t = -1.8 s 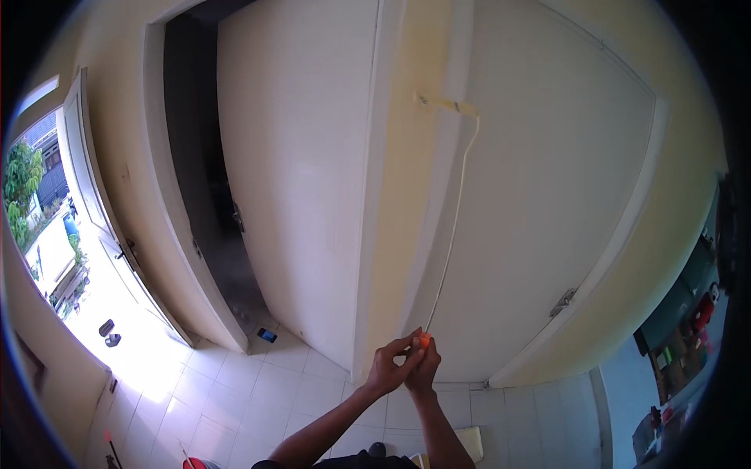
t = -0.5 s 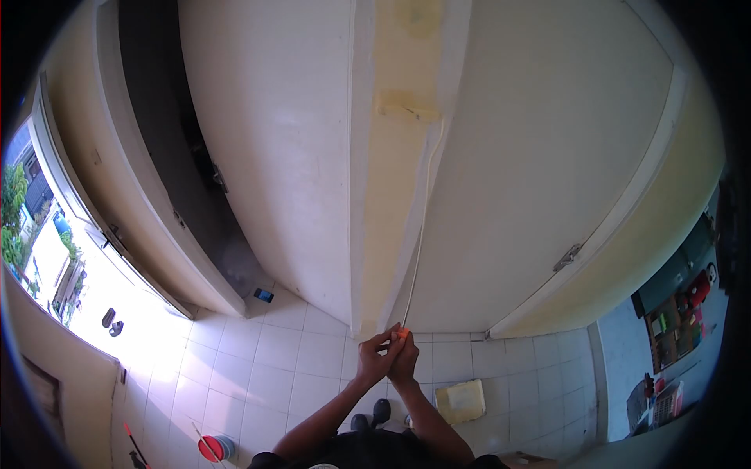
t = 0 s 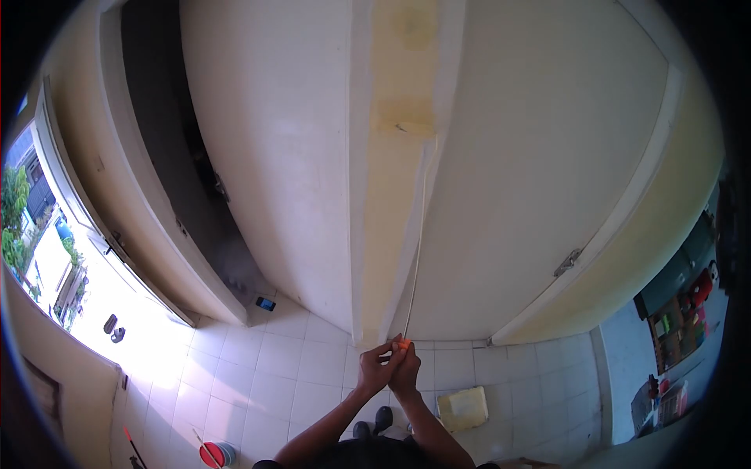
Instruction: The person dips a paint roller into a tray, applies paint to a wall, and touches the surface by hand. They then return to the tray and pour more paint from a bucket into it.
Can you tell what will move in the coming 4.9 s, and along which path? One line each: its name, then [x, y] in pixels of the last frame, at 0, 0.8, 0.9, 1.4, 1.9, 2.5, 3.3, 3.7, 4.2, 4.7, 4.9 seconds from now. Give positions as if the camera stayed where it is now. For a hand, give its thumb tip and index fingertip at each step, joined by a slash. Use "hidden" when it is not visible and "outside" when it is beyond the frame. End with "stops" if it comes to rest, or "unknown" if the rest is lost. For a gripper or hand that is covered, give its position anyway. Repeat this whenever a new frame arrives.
long paint roller with orange handle: [421, 234] [417, 235] [416, 243] [422, 233] [416, 261] [446, 239] [448, 238] [514, 264] [577, 298] [620, 314] [684, 265]
left hand: [402, 349]/[399, 337] [398, 347]/[395, 337] [398, 351]/[394, 340] [403, 357]/[399, 342] [400, 369]/[396, 356] [406, 392]/[400, 363] [425, 408]/[413, 372] [476, 422]/[468, 398] [511, 446]/[504, 430] [546, 444]/[545, 424] [557, 449]/[562, 425]
right hand: [393, 344]/[396, 344] [390, 344]/[391, 344] [390, 347]/[390, 348] [393, 350]/[396, 348] [392, 363]/[394, 365] [400, 371]/[402, 373] [412, 378]/[415, 376] [461, 411]/[464, 402] [499, 446]/[488, 435] [542, 444]/[547, 429] [627, 380]/[635, 362]

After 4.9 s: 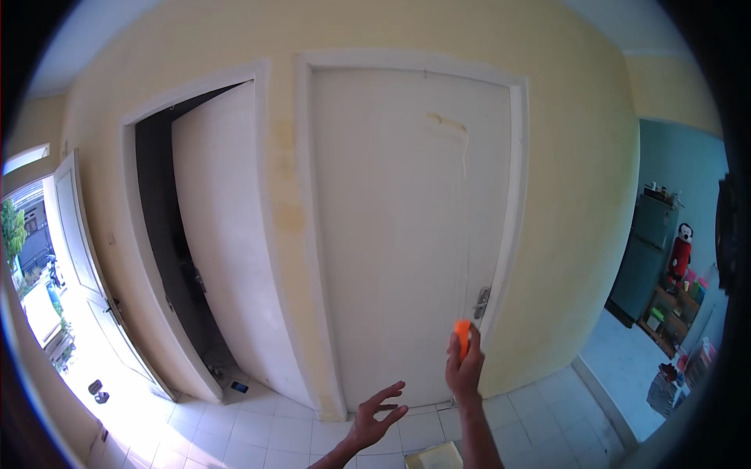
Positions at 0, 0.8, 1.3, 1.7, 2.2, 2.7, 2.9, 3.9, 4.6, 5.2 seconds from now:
long paint roller with orange handle: [465, 229] [456, 95] [456, 86] [451, 97] [442, 79] [438, 99] [439, 91] [461, 100] [463, 94] [492, 336]
left hand: [405, 407]/[403, 385] [497, 170]/[491, 140] [492, 134]/[482, 115] [486, 168]/[481, 143] [479, 146]/[475, 124] [471, 167]/[466, 145] [471, 152]/[464, 130] [500, 179]/[499, 154] [497, 167]/[495, 146] [398, 395]/[404, 383]
right hand: [456, 337]/[466, 323] [471, 151]/[476, 147] [470, 132]/[481, 127] [467, 154]/[471, 148] [455, 129]/[460, 127] [451, 154]/[460, 153] [452, 141]/[459, 141] [479, 161]/[484, 156] [474, 153]/[481, 145] [453, 419]/[453, 419]

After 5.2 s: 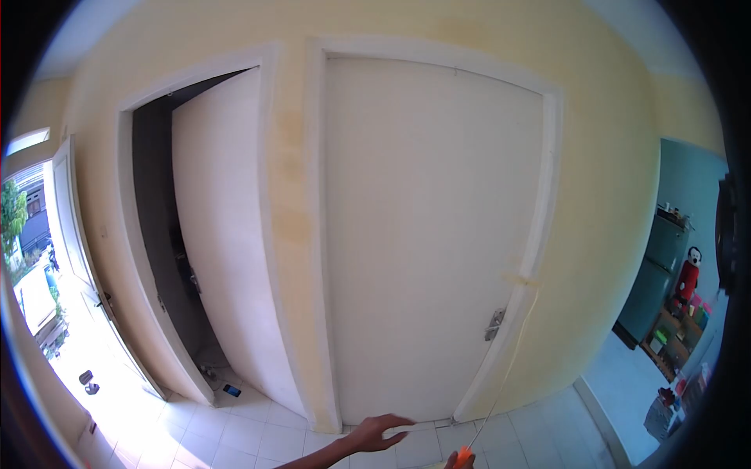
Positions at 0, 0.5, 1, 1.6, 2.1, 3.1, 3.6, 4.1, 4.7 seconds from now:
long paint roller with orange handle: [508, 369] outside outside outside outside [636, 368] [635, 297] [625, 273] [625, 270]
left hand: [405, 437]/[412, 424] outside outside outside outside [574, 298]/[574, 294] [594, 202]/[596, 186] [600, 211]/[599, 193] [601, 219]/[599, 209]
right hand: [458, 454]/[459, 454] outside outside unknown

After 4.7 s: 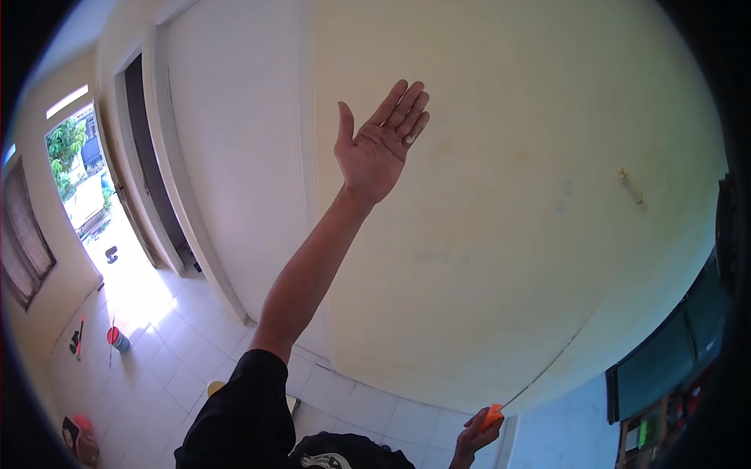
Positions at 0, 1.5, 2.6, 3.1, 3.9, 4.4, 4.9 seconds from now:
long paint roller with orange handle: [590, 317] [567, 325] [407, 326] [330, 401] [307, 432] [280, 415] [282, 402]
left hand: [347, 102]/[411, 87] [414, 137]/[390, 94] [319, 414]/[323, 409] [300, 452]/[299, 446] outside [234, 461]/[234, 460] [250, 430]/[250, 428]
right hand: [484, 410]/[484, 415] [478, 411]/[471, 424] [372, 427]/[385, 422] [367, 449]/[377, 448] [330, 444]/[335, 442] [297, 425]/[301, 424] [303, 413]/[308, 408]

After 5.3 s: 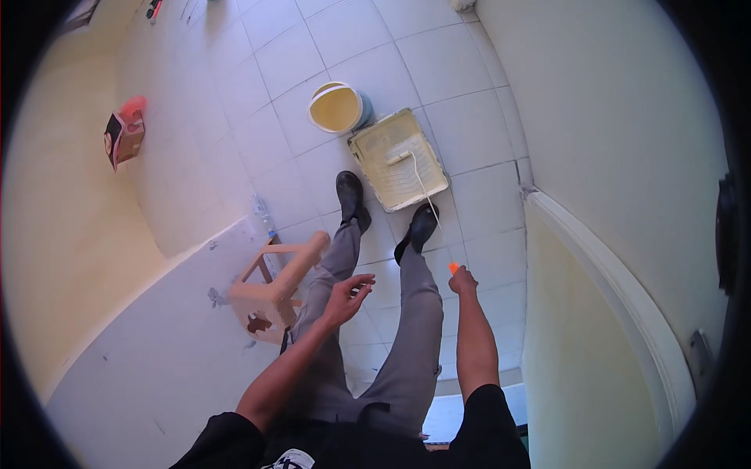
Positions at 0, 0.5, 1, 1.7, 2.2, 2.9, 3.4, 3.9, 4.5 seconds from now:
long paint roller with orange handle: [432, 208] [430, 197] [417, 178] [425, 190] stops
white and blue bucket of yellow paint: [339, 109] [339, 109] [339, 109] [325, 112] [300, 188] [337, 189] [345, 178] [346, 175] [349, 173]
left hand: [370, 286]/[373, 276] [375, 231]/[379, 225] [362, 222]/[366, 216] [291, 196]/[296, 191] [278, 190]/[291, 187] [298, 197]/[308, 197] [305, 186]/[315, 189] [308, 181]/[319, 185] [311, 180]/[322, 184]
right hand: [454, 278]/[461, 271] [448, 256]/[455, 252] [393, 178]/[396, 178] [299, 112]/[297, 124] [250, 178]/[251, 194] [310, 185]/[315, 193] [322, 176]/[328, 183] [330, 171]/[335, 175] [336, 170]/[340, 173]

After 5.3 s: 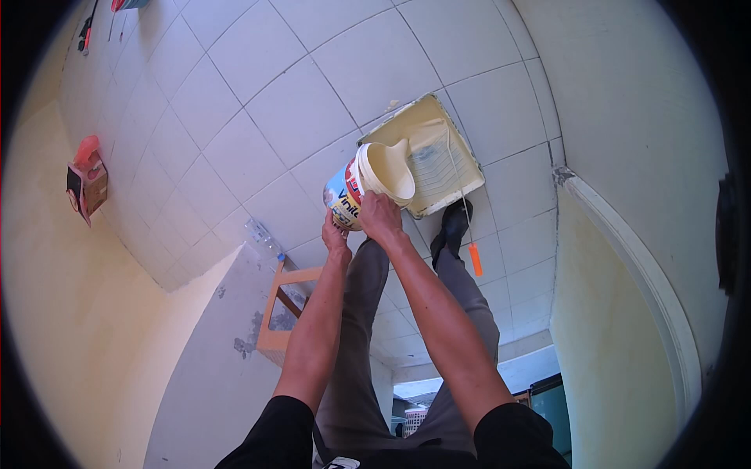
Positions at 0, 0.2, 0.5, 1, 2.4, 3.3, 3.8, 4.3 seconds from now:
white and blue bucket of yellow paint: [367, 185] [367, 185] [366, 185] [358, 182] [351, 181] [351, 188] [349, 187] [337, 168]
left hand: [328, 208]/[338, 207] [325, 209]/[340, 208] [322, 208]/[335, 206] [313, 195]/[321, 196] [300, 194]/[313, 195] [295, 194]/[309, 199] [294, 190]/[307, 196] [298, 167]/[314, 166]
right hand: [364, 203]/[369, 203] [363, 203]/[368, 203] [358, 206]/[363, 206] [344, 204]/[352, 211] [338, 208]/[342, 212] [343, 218]/[344, 219] [335, 214]/[338, 213] [325, 189]/[326, 194]

